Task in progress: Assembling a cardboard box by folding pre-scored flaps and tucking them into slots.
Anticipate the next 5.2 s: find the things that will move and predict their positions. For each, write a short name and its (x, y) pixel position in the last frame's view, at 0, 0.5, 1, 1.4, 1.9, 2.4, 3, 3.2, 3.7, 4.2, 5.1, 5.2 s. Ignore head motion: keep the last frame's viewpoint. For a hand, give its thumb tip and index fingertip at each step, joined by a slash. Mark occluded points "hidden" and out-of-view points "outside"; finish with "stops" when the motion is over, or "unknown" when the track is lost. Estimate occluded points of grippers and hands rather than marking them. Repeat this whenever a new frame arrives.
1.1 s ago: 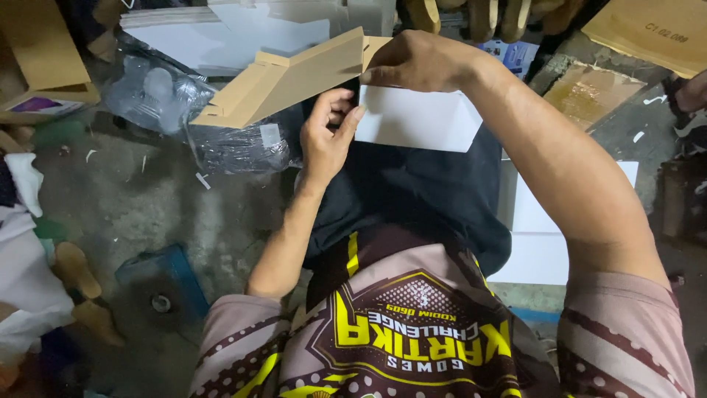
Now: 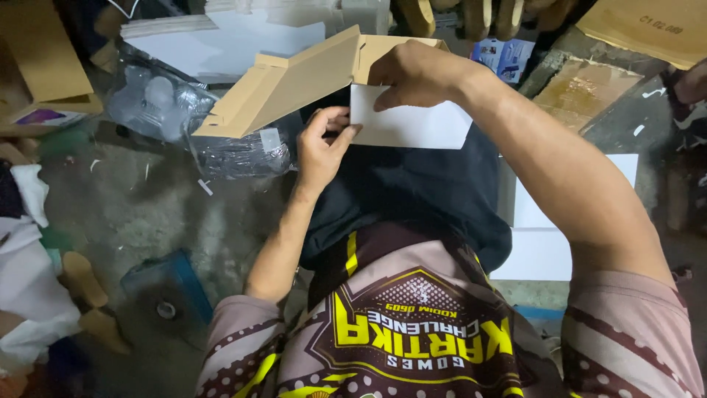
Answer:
brown and white cardboard box: (370, 88) (389, 87) (395, 85) (398, 85) (416, 79) (377, 88) (391, 90) (391, 93) (397, 100) (391, 102) (400, 104) (400, 104)
left hand: (357, 127)/(350, 113) (445, 107)/(455, 61) (460, 106)/(464, 95) (461, 101)/(468, 89) (455, 92)/(450, 88) (336, 137)/(322, 120) (291, 91)/(285, 103) (280, 56)/(286, 71) (295, 64)/(303, 66) (302, 122)/(298, 107) (310, 171)/(309, 179) (309, 171)/(309, 179)
right hand: (378, 104)/(370, 90) (478, 96)/(489, 61) (464, 126)/(462, 105) (464, 127)/(464, 107) (501, 92)/(486, 56) (447, 139)/(430, 132) (415, 218)/(390, 191) (448, 196)/(428, 168) (441, 194)/(442, 190) (350, 187)/(345, 169) (325, 171)/(330, 174) (316, 170)/(321, 170)

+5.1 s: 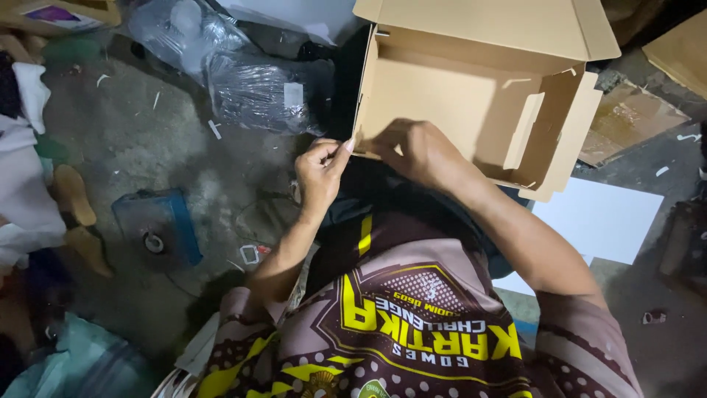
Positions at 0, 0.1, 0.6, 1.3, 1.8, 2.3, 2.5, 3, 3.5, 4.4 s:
brown and white cardboard box: (470, 94) (468, 93) (470, 94) (463, 89) (471, 92) (468, 94) (468, 96) (468, 92) (472, 88) (485, 96)
left hand: (352, 143)/(348, 151) (351, 143)/(348, 151) (352, 143)/(350, 154) (368, 71)/(360, 37) (373, 63)/(373, 33) (369, 64)/(377, 37) (371, 63)/(378, 34) (370, 70)/(377, 37) (370, 68)/(379, 40) (448, 129)/(462, 118)
right hand: (373, 148)/(375, 151) (362, 144)/(365, 145) (360, 151)/(357, 153) (357, 163)/(354, 156) (391, 88)/(393, 103) (388, 35)/(386, 33) (388, 36)/(388, 30) (384, 30)/(394, 32) (397, 22)/(396, 22) (522, 194)/(512, 185)

